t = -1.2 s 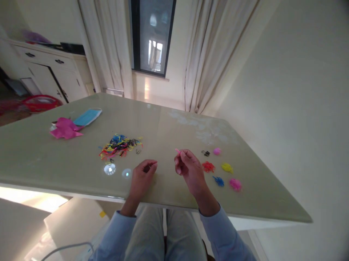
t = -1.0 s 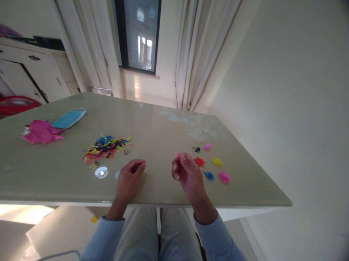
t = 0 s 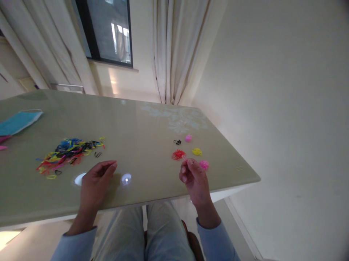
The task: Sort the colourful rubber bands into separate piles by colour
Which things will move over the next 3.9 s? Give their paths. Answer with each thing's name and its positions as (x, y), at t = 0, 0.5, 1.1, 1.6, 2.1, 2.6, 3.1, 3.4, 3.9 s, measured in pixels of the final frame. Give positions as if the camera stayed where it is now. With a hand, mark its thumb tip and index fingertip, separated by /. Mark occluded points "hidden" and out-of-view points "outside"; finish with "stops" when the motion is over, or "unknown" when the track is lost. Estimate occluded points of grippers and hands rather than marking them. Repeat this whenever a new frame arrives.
pink rubber band: (186, 160) (210, 165) hidden hidden hidden hidden hidden hidden hidden
pink rubber band: hidden hidden hidden hidden hidden hidden (48, 159) (62, 151) (131, 148)
left hand: (116, 164)/(115, 162) (118, 165)/(115, 163) (118, 165)/(116, 163) (112, 165)/(114, 164) (49, 168)/(56, 166) (50, 165)/(55, 166) (44, 162)/(50, 165) (58, 149)/(61, 158) (131, 149)/(131, 156)
right hand: (189, 160)/(185, 165) (213, 165)/(210, 166) (202, 167)/(198, 166) (159, 173)/(156, 173) (160, 175)/(158, 174) stops

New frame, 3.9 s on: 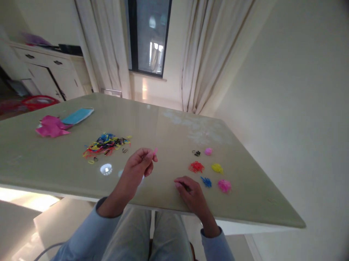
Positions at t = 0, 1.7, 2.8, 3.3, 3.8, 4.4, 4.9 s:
pink rubber band: (155, 152) (228, 180) hidden hidden hidden hidden hidden
left hand: (156, 152)/(154, 159) (222, 178)/(222, 182) (153, 169)/(158, 168) (156, 170)/(160, 170) (156, 166)/(161, 162) (155, 168)/(161, 162) (156, 175)/(159, 177)
right hand: (178, 183)/(174, 183) (179, 186)/(175, 177) (173, 174)/(170, 172) (111, 146)/(108, 146) (113, 143)/(111, 146) (110, 144)/(108, 148) (114, 145)/(112, 148)

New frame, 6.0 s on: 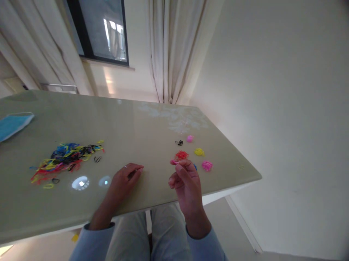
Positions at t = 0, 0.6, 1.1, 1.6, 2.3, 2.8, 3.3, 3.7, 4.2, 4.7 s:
pink rubber band: (176, 162) (193, 165) (220, 166) (215, 167) stops
pink rubber band: hidden hidden hidden hidden hidden hidden hidden hidden (45, 160) (74, 152)
left hand: (140, 169)/(143, 170) (140, 170)/(141, 169) (140, 171)/(141, 170) (139, 171)/(140, 170) (140, 170)/(141, 170) (133, 171)/(135, 173) (51, 163)/(55, 162) (56, 165)/(59, 166) (49, 159)/(45, 164) (68, 154)/(73, 152)
right hand: (178, 165)/(179, 166) (197, 167)/(197, 167) (224, 169)/(223, 169) (217, 169)/(215, 168) (170, 172)/(166, 172) (158, 177)/(154, 179) (157, 178)/(155, 178) stops

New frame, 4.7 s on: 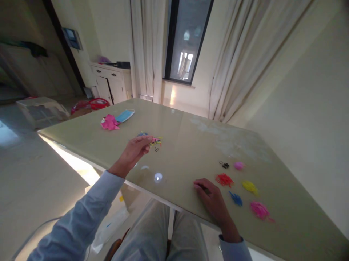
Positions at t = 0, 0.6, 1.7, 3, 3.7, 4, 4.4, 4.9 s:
pink rubber band: (155, 139) (201, 155) (253, 187) hidden hidden hidden hidden hidden
left hand: (153, 139)/(153, 139) (199, 160)/(196, 158) (251, 191)/(251, 188) (233, 179)/(235, 180) (167, 165)/(168, 166) (166, 162)/(167, 163) (163, 159)/(164, 159) (163, 158)/(164, 158)
right hand: (197, 185)/(194, 185) (197, 186)/(194, 184) (191, 187)/(187, 180) (193, 187)/(189, 184) (195, 182)/(192, 184) (179, 163)/(176, 160) (157, 144)/(154, 141) (155, 142)/(154, 141)

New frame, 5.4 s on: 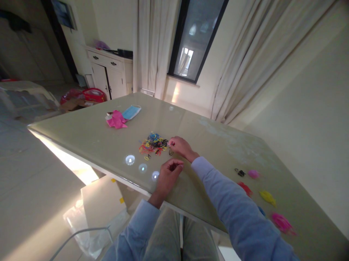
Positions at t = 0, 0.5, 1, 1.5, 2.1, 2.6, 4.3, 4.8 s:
pink rubber band: (168, 144) (171, 141) (171, 142) (170, 142) (170, 142) (173, 141) (309, 224) (291, 223)
right hand: (171, 145)/(169, 145) (171, 143)/(169, 143) (172, 144)/(171, 144) (171, 144)/(170, 142) (171, 143)/(170, 143) (174, 142)/(172, 142) (317, 227)/(310, 222) (296, 227)/(287, 219)

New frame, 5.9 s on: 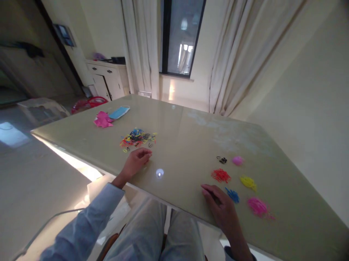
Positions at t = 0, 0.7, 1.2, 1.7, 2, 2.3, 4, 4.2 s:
pink rubber band: hidden hidden hidden hidden (132, 137) (139, 138) (262, 200) (259, 200)
left hand: (151, 154)/(151, 155) (136, 142)/(136, 145) (134, 142)/(134, 145) unknown
right hand: (205, 191)/(201, 188) (203, 191)/(200, 188) (204, 192)/(200, 189) (204, 192)/(200, 189) (203, 192)/(201, 189) (203, 192)/(200, 189) (199, 194)/(197, 182) (198, 195)/(197, 183)

